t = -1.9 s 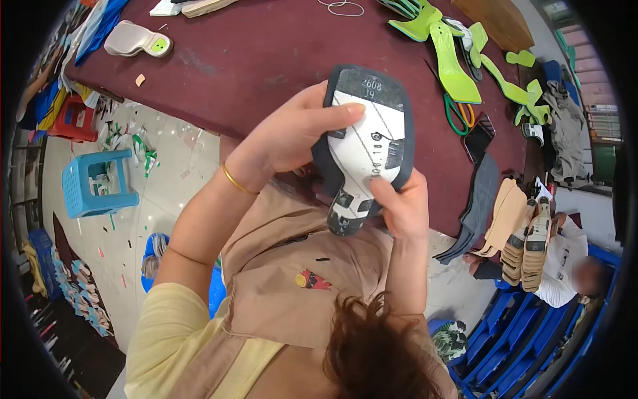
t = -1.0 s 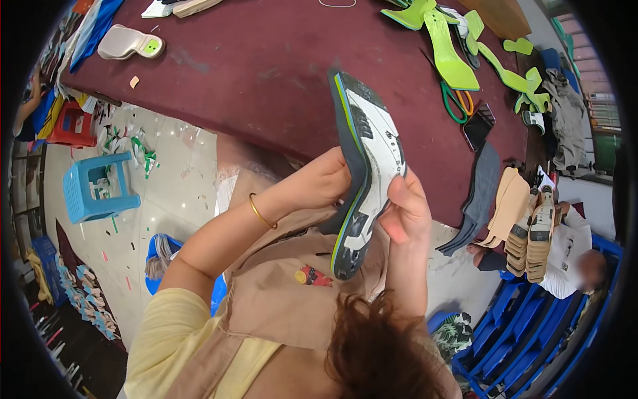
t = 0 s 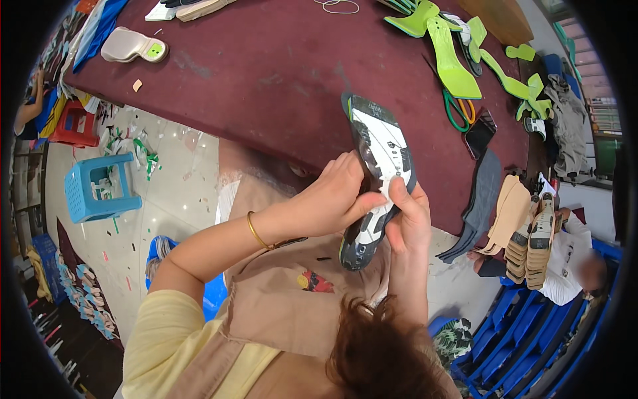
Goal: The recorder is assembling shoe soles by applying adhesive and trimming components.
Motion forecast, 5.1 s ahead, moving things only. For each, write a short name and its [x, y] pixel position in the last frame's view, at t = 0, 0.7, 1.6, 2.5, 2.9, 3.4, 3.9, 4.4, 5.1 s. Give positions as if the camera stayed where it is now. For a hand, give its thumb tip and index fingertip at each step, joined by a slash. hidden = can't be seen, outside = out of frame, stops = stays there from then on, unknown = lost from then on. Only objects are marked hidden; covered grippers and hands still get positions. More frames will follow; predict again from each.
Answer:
dark metallic wrapped shoe sole: [379, 178] [354, 166] [345, 167] [347, 107] [355, 113] [354, 112] [328, 152] [327, 176] [315, 186]
left hand: [379, 196]/[381, 162] [372, 169]/[391, 152] [339, 146]/[375, 126] [381, 125]/[378, 119] [383, 129]/[379, 122] [379, 148]/[377, 132] [358, 173]/[341, 149] [361, 163]/[352, 154] [351, 165]/[342, 160]
right hand: [397, 175]/[389, 159] [373, 182]/[363, 160] [335, 196]/[343, 173] [382, 145]/[394, 124] [403, 149]/[404, 150] [395, 154]/[405, 151] [432, 174]/[432, 170] [373, 173]/[372, 169] [361, 168]/[357, 161]

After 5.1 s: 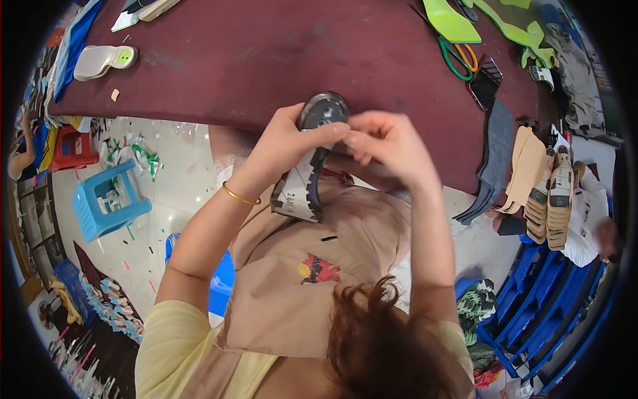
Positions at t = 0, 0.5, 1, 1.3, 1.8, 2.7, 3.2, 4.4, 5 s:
dark metallic wrapped shoe sole: [309, 158] [282, 185] [288, 202] [287, 204] [292, 206] [310, 200] [299, 134] [316, 182] [306, 194]
green and orange scissors: [452, 46] [428, 52] [354, 139] [355, 139] [356, 140] [351, 138] [399, 38] stops
left hand: [344, 128]/[334, 125] [281, 87]/[277, 117] [298, 86]/[306, 113] [291, 91]/[298, 114] [301, 96]/[320, 111] [312, 100]/[329, 114] [298, 94]/[307, 90] [329, 97]/[359, 123] [353, 132]/[360, 150]
right hand: [357, 131]/[353, 124] [436, 77]/[443, 55] [347, 184]/[356, 116] [351, 161]/[355, 112] [347, 174]/[352, 114] [345, 167]/[348, 118] [317, 127]/[338, 133] [393, 83]/[378, 84] [359, 140]/[373, 122]

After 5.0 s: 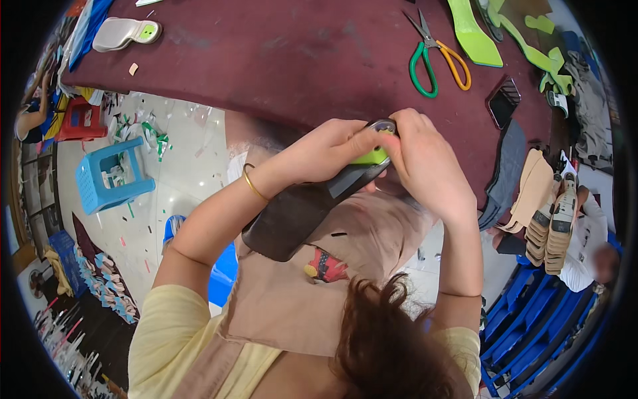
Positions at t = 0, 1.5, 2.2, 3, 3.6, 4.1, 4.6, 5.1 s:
dark metallic wrapped shoe sole: [324, 190] [335, 176] [363, 128] [358, 132] [364, 145] [368, 149] [337, 171] [337, 176]
left hand: [379, 134]/[382, 153] [368, 102]/[406, 165] [368, 134]/[360, 104] [363, 120]/[364, 101] [361, 122]/[366, 118] [359, 112]/[369, 129] [355, 103]/[385, 148] [378, 116]/[384, 146]
right hand: [382, 142]/[397, 126] [410, 133]/[386, 108] [381, 121]/[391, 127] [404, 111]/[391, 121] [379, 119]/[369, 118] [397, 114]/[381, 110] [408, 96]/[372, 91] [388, 105]/[366, 94]

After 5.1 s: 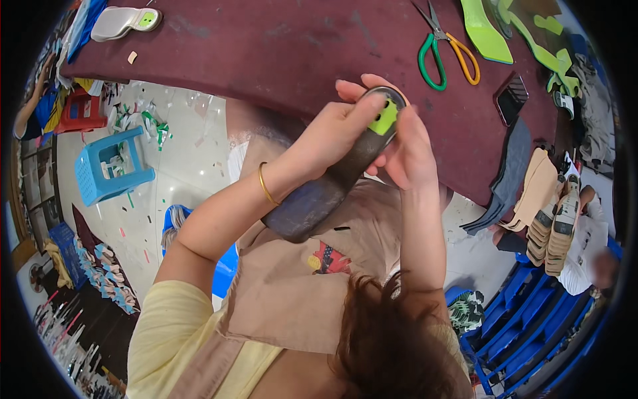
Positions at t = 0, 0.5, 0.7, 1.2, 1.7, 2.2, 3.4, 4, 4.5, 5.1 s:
dark metallic wrapped shoe sole: [341, 170] [356, 176] [356, 179] [368, 167] [378, 170] [369, 148] [193, 38] stops
gray sole cover piece: hidden hidden hidden hidden hidden hidden [510, 166] [502, 163] [521, 270] [430, 123]
left hand: [384, 107]/[389, 138] [362, 176]/[369, 177] [361, 162]/[370, 174] [347, 173]/[363, 157] [339, 133]/[358, 149] [377, 142]/[384, 142] [338, 41]/[339, 13] [507, 152]/[515, 140] [509, 168]/[514, 147] [426, 118]/[428, 98]
right hand: [395, 97]/[372, 85] [417, 84]/[399, 79] [416, 79]/[398, 77] [441, 81]/[422, 78] [466, 86]/[444, 76] [468, 115]/[438, 62] [506, 144]/[510, 149] [505, 138]/[510, 140] [524, 299]/[535, 286] [394, 161]/[408, 142]

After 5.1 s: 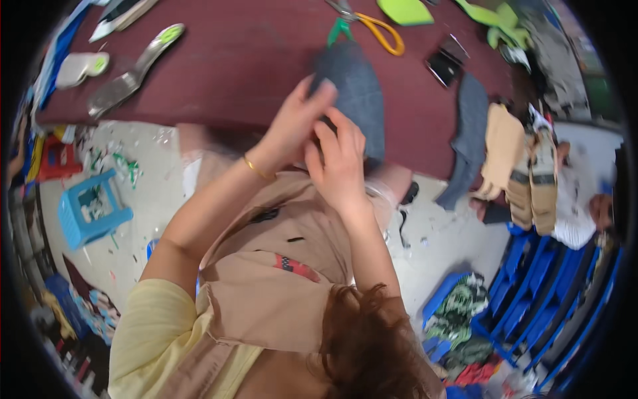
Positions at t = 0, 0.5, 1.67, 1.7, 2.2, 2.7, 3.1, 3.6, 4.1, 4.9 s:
gray sole cover piece: [351, 102] [264, 75] [267, 71] [268, 71] [268, 69] [272, 71] [263, 69] [258, 71] [251, 78] [249, 78]
lime green insole board: hidden hidden hidden hidden hidden hidden outside outside [435, 1] [417, 66]
left hand: [333, 94]/[341, 78] [235, 46]/[263, 46] [244, 51]/[269, 48] [244, 52]/[268, 49] [244, 52]/[270, 50] [248, 55]/[274, 54] [245, 51]/[268, 49] [242, 48]/[265, 45] [260, 34]/[233, 19] [410, 31]/outside
right hand: [319, 147]/[327, 125] [378, 70]/[392, 61] outside outside outside outside outside [422, 6]/[435, 9] [441, 28]/[456, 35] [414, 103]/[423, 104]

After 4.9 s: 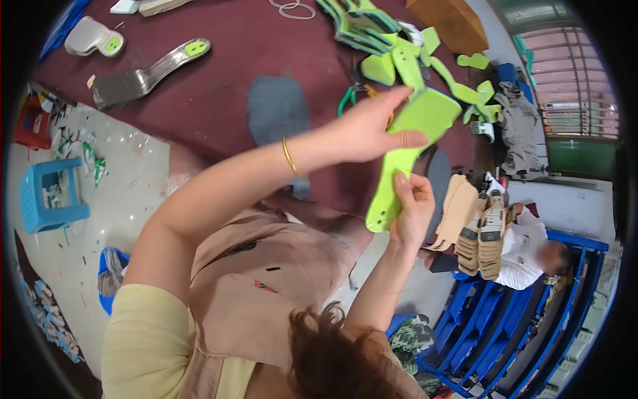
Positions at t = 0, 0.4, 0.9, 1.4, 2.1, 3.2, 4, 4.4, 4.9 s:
lime green insole board: [409, 148] [363, 170] [375, 164] [374, 167] [349, 164] [349, 168] [320, 182] [320, 180] [322, 175]
left hand: [416, 125]/[414, 86] [351, 147]/[353, 130] [317, 227]/[324, 227] [217, 234]/[214, 229] [289, 220]/[292, 216] [132, 184]/[128, 174] [301, 168]/[293, 164] [291, 162]/[296, 161] [292, 162]/[294, 155]
right hand: [400, 178]/[406, 179] [360, 170]/[344, 159] [367, 167]/[353, 162] [373, 166]/[354, 160] [337, 174]/[327, 170] [338, 178]/[326, 167] [307, 204]/[292, 197] [307, 200]/[293, 192] [305, 193]/[298, 181]

